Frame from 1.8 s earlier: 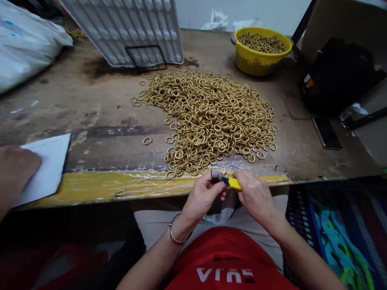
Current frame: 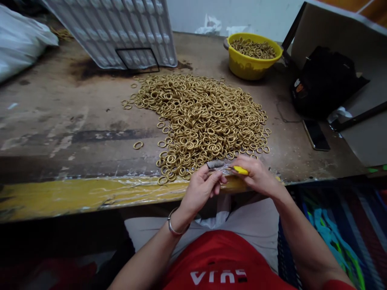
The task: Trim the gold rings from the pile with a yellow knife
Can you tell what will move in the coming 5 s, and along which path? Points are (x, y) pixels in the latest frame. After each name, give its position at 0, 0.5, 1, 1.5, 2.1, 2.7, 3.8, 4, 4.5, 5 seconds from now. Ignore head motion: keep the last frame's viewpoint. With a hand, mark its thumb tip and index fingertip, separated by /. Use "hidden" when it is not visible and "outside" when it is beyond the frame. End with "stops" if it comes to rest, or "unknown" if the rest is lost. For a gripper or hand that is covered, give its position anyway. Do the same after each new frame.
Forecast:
yellow utility knife: (241, 170) (235, 182) (255, 164) (241, 159) (245, 176) (232, 182) (246, 177) (248, 173) (238, 172) (230, 184)
gold ring: (230, 170) (224, 179) (224, 195) hidden hidden hidden hidden hidden hidden hidden
left hand: (223, 172)/(221, 176) (225, 180)/(224, 184) (224, 194)/(221, 196) (219, 179)/(216, 186) (225, 181)/(225, 181) (221, 182)/(220, 185) (223, 189)/(225, 189) (214, 178)/(216, 179) (223, 185)/(222, 180) (219, 180)/(217, 185)
right hand: (238, 171)/(229, 173) (241, 181)/(229, 174) (258, 169)/(253, 168) (243, 161)/(242, 163) (231, 175)/(227, 177) (241, 178)/(233, 179) (229, 179)/(227, 182) (234, 176)/(235, 178) (224, 171)/(229, 179) (234, 184)/(229, 184)

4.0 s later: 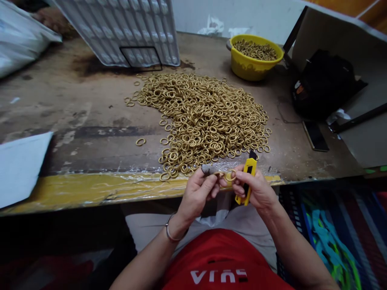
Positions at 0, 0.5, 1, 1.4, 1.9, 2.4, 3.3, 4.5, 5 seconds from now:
yellow utility knife: (249, 170) (239, 169) (230, 182) (258, 159) (253, 169) (248, 179) (239, 158) (237, 184) (251, 161)
gold ring: (230, 176) (223, 176) (222, 174) (226, 185) hidden hidden hidden hidden hidden
gold ring: hidden hidden hidden hidden (239, 173) (228, 178) (219, 180) hidden hidden
gold ring: hidden hidden hidden hidden hidden hidden hidden (229, 177) (225, 187)
left hand: (216, 174)/(218, 176) (224, 181)/(223, 177) (220, 177)/(218, 182) (226, 186)/(221, 192) (224, 173)/(222, 178) (230, 181)/(227, 186) (218, 175)/(213, 186) (233, 182)/(229, 185) (226, 193)/(221, 198)
right hand: (235, 172)/(236, 175) (226, 168)/(230, 176) (235, 181)/(230, 182) (259, 164)/(257, 166) (241, 169)/(249, 177) (237, 179)/(232, 178) (239, 159)/(239, 160) (240, 182)/(233, 180) (250, 163)/(245, 161)

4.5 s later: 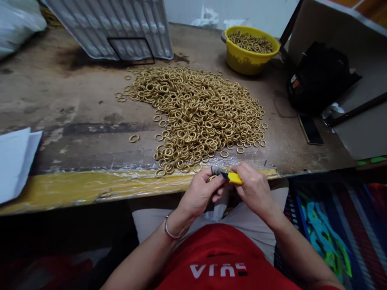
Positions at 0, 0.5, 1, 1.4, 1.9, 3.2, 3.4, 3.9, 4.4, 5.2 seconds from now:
yellow utility knife: (234, 178) (248, 156) (236, 162) (236, 176) (231, 173) (232, 180) (234, 179) (232, 148) (242, 162) (249, 154)
gold ring: (226, 172) (222, 181) hidden hidden hidden hidden hidden hidden hidden hidden
gold ring: hidden hidden (221, 167) (223, 175) (219, 175) hidden hidden hidden hidden hidden
gold ring: hidden hidden hidden hidden hidden (224, 172) (225, 171) (218, 177) hidden hidden
gold ring: hidden hidden hidden hidden hidden hidden hidden hidden (225, 167) (227, 204)
left hand: (230, 175)/(225, 179) (223, 186)/(218, 192) (216, 168)/(214, 173) (226, 181)/(222, 180) (224, 185)/(219, 184) (227, 175)/(223, 179) (226, 178)/(221, 181) (218, 176)/(219, 179) (223, 167)/(219, 175) (226, 208)/(219, 214)
right hand: (237, 176)/(230, 174) (247, 157)/(242, 156) (224, 164)/(228, 172) (235, 175)/(228, 174) (244, 169)/(237, 169) (235, 178)/(231, 180) (238, 172)/(234, 175) (230, 149)/(233, 150) (229, 164)/(232, 170) (252, 158)/(247, 158)

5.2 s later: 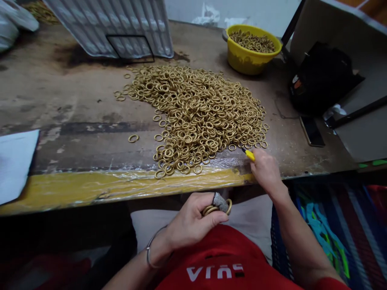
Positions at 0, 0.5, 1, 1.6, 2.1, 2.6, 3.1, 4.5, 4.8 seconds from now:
yellow utility knife: (250, 155) (232, 149) (247, 174) (251, 156) (244, 142) (244, 162) (233, 180) (247, 164) (246, 172)
gold ring: hidden hidden (227, 178) (230, 185) hidden hidden hidden hidden hidden
gold ring: hidden hidden hidden hidden (236, 141) (228, 171) (226, 172) hidden hidden
left hand: (227, 210)/(220, 216) (220, 207)/(214, 212) (227, 182)/(229, 187) (232, 194)/(228, 201) (217, 171)/(217, 177) (228, 176)/(227, 176) (229, 178)/(223, 182) (229, 165)/(226, 169) (232, 174)/(228, 181)
right hand: (252, 158)/(248, 158) (232, 152)/(232, 156) (233, 176)/(231, 180) (250, 157)/(248, 159) (236, 144)/(237, 148) (228, 159)/(228, 167) (239, 179)/(231, 174) (235, 165)/(234, 168) (237, 171)/(230, 170)

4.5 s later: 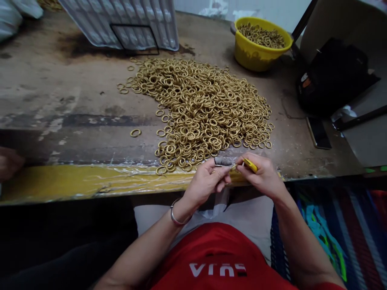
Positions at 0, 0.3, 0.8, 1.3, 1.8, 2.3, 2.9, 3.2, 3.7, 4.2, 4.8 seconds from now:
yellow utility knife: (250, 164) (249, 173) (238, 175) (246, 142) (260, 151) (249, 165) (237, 175) (251, 153) (251, 153) (237, 174) (248, 148)
gold ring: (233, 167) (233, 172) (230, 169) (218, 179) hidden hidden hidden hidden hidden hidden hidden
gold ring: hidden hidden hidden hidden (249, 153) (230, 169) (228, 170) (229, 185) hidden hidden hidden
gold ring: hidden hidden hidden hidden hidden hidden hidden hidden (232, 158) (224, 169) (227, 207)
left hand: (232, 165)/(228, 168) (235, 175)/(230, 181) (230, 175)/(226, 179) (220, 174)/(216, 180) (228, 170)/(226, 177) (231, 172)/(229, 171) (226, 176)/(224, 179) (231, 194)/(229, 196) (223, 171)/(224, 172) (224, 171)/(222, 176) (225, 215)/(220, 215)
right hand: (238, 166)/(237, 168) (240, 172)/(233, 170) (245, 174)/(235, 170) (245, 144)/(247, 145) (246, 153)/(249, 158) (233, 164)/(236, 172) (239, 172)/(234, 173) (250, 153)/(247, 153) (233, 154)/(237, 160) (236, 174)/(233, 177) (250, 148)/(248, 149)

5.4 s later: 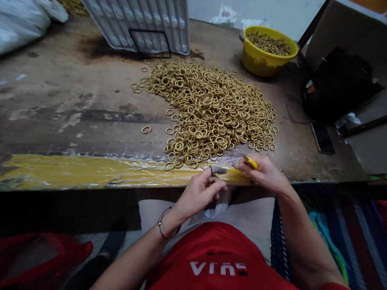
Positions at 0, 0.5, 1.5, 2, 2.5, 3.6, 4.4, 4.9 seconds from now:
yellow utility knife: (252, 163) (245, 179) (241, 148) (252, 168) (238, 178) (241, 166) (252, 155) (247, 149)
gold ring: (237, 167) (228, 178) (224, 178) hidden hidden hidden hidden hidden
gold ring: hidden hidden hidden hidden hidden (230, 168) (230, 186) hidden
left hand: (225, 182)/(221, 184) (231, 182)/(226, 184) (227, 177)/(226, 176) (234, 170)/(234, 174) (234, 175)/(231, 177) (233, 170)/(228, 171) (232, 188)/(225, 190) (222, 166)/(221, 172)
right hand: (239, 163)/(244, 171) (240, 177)/(233, 177) (241, 151)/(242, 152) (235, 168)/(236, 172) (246, 178)/(235, 174) (234, 167)/(233, 171) (260, 163)/(253, 162) (240, 149)/(240, 151)

